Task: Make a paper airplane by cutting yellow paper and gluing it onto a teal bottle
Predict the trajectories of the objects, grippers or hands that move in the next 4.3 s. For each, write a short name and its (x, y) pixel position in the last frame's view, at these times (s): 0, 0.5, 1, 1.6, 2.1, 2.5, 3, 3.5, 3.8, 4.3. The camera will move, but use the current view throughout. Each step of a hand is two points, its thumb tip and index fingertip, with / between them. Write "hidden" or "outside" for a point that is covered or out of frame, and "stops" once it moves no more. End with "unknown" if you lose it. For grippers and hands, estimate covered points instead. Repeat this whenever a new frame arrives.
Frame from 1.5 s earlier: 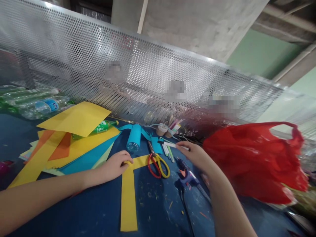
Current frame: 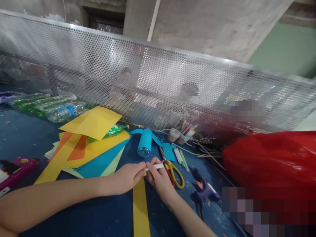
long yellow paper strip: (141, 209) (141, 208) (142, 215) (143, 213) (143, 213) (143, 213) (143, 213) (143, 213) (143, 213) (144, 201)
white marker pen: (155, 167) (161, 163) (156, 168) (149, 175) (148, 175) (149, 175) (152, 173) (155, 174) (156, 174) (164, 169)
left hand: (146, 171)/(145, 175) (147, 173)/(142, 171) (151, 227)/(146, 188) (151, 227)/(146, 190) (151, 225)/(146, 188) (150, 225)/(145, 189) (150, 225)/(144, 191) (150, 225)/(144, 192) (150, 225)/(145, 192) (146, 230)/(159, 209)
right hand: (147, 160)/(151, 167) (160, 155)/(162, 161) (149, 162)/(153, 166) (141, 168)/(148, 175) (140, 170)/(147, 175) (141, 168)/(148, 174) (145, 167)/(152, 174) (149, 168)/(156, 174) (150, 168)/(157, 173) (160, 158)/(162, 166)

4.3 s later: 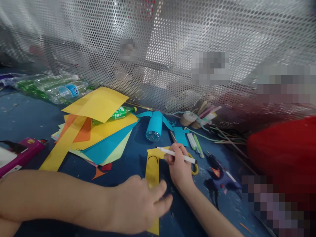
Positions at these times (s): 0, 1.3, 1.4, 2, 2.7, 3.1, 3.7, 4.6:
long yellow paper strip: (153, 186) (136, 187) (136, 187) (146, 186) (149, 189) stops
white marker pen: (177, 155) (169, 157) (170, 156) (161, 157) (155, 159) (155, 160) (156, 158) (163, 158)
left hand: (155, 214)/(170, 195) (137, 163)/(136, 160) (138, 169)/(140, 166) (154, 197)/(146, 170) (161, 211)/(149, 168) (162, 213)/(149, 167) (161, 212)/(149, 169) (161, 213)/(149, 169)
right hand: (173, 143)/(174, 152) (163, 147)/(162, 153) (164, 145)/(164, 153) (152, 149)/(158, 155) (147, 154)/(152, 159) (146, 155)/(152, 160) (148, 152)/(153, 158) (155, 151)/(162, 158)

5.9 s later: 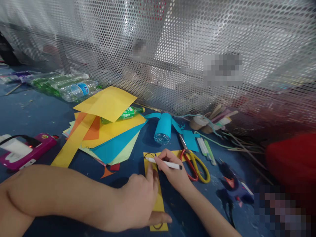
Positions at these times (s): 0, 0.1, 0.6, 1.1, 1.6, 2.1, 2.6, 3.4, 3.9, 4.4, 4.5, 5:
long yellow paper strip: (157, 194) (157, 194) (157, 194) (157, 194) (152, 197) (163, 198) (161, 196) (163, 198) stops
white marker pen: (164, 163) (164, 163) (177, 161) (176, 161) (178, 160) (181, 158) (185, 156) (173, 163) (175, 162) (173, 162) stops
left hand: (170, 220)/(156, 171) (171, 220)/(157, 171) (171, 222)/(157, 172) (172, 220)/(157, 172) (149, 190)/(155, 191) (158, 191)/(159, 193) (161, 170)/(154, 178) (159, 203)/(158, 180) (160, 204)/(160, 178) stops
right hand: (155, 157)/(160, 162) (155, 157)/(160, 162) (168, 153)/(175, 162) (169, 154)/(175, 162) (171, 152)/(177, 160) (176, 149)/(178, 157) (184, 146)/(180, 150) (165, 154)/(171, 160) (167, 154)/(174, 162) (165, 154)/(172, 162) (165, 154)/(171, 162) (162, 155)/(170, 163)

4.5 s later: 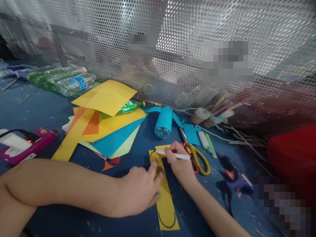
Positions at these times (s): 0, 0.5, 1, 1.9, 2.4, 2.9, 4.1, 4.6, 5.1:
white marker pen: (173, 155) (171, 155) (170, 156) (172, 156) (170, 157) (170, 156) (203, 153) (202, 158) (189, 160)
left hand: (161, 195)/(161, 170) (161, 196)/(161, 170) (161, 195)/(160, 170) (161, 195)/(161, 169) (161, 196)/(161, 169) (160, 195)/(161, 170) (164, 196)/(165, 169) (154, 145)/(159, 141) (159, 155)/(163, 146)
right hand: (165, 148)/(172, 155) (163, 148)/(170, 156) (160, 148)/(168, 157) (162, 148)/(169, 156) (160, 150)/(168, 157) (161, 149)/(168, 156) (188, 138)/(186, 146) (188, 138)/(191, 151) (176, 141)/(183, 155)

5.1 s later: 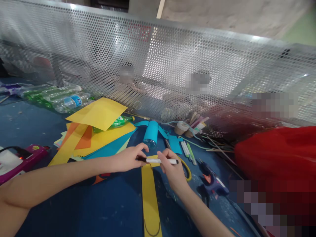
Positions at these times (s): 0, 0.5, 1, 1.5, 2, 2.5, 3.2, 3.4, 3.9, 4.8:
long yellow paper strip: (150, 199) (150, 199) (150, 199) (150, 198) (143, 187) (135, 154) (135, 164) stops
white marker pen: (161, 161) (160, 158) (190, 143) (182, 156) stops
scissors with red and yellow handles: (179, 161) (179, 161) (179, 161) (173, 160) (177, 156) (173, 147) (157, 161) stops
left hand: (146, 164)/(150, 155) (145, 158)/(144, 163) (147, 150)/(145, 147) (149, 183)/(145, 160) (144, 168)/(150, 155) (145, 138)/(146, 141) (148, 138)/(149, 147) stops
right hand: (159, 150)/(165, 162) (161, 148)/(159, 157) (197, 140)/(188, 143) (174, 157)/(180, 161) (174, 154)/(183, 161) (174, 144)/(164, 150) (153, 166)/(145, 153) (153, 166)/(145, 155) (154, 162)/(149, 173) (155, 161)/(152, 169)

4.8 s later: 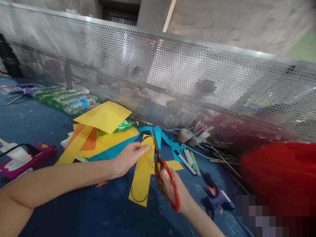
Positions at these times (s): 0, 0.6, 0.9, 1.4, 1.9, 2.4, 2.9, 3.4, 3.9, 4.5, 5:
long yellow paper strip: (143, 170) (140, 166) (137, 162) (135, 157) (135, 153) (145, 142) (127, 138) (126, 138) (128, 139) (129, 141) (128, 136)
scissors with red and yellow handles: (161, 168) (162, 168) (163, 165) (165, 164) (167, 163) (170, 168) (162, 172) (162, 170) (162, 169) stops
left hand: (153, 145)/(153, 154) (151, 143)/(150, 152) (150, 142)/(149, 150) (149, 140)/(148, 147) (144, 138)/(142, 133) (154, 157)/(156, 156) (144, 136)/(145, 147) (144, 137)/(144, 152) (146, 139)/(145, 156) (147, 141)/(145, 157) (146, 140)/(145, 154)
right hand: (159, 167)/(156, 175) (159, 166)/(157, 177) (160, 164)/(159, 175) (161, 162)/(162, 174) (163, 161)/(166, 173) (172, 169)/(164, 179) (162, 179)/(154, 185) (160, 175)/(149, 173) (159, 173)/(148, 172) (160, 171)/(153, 177) (162, 170)/(158, 176)

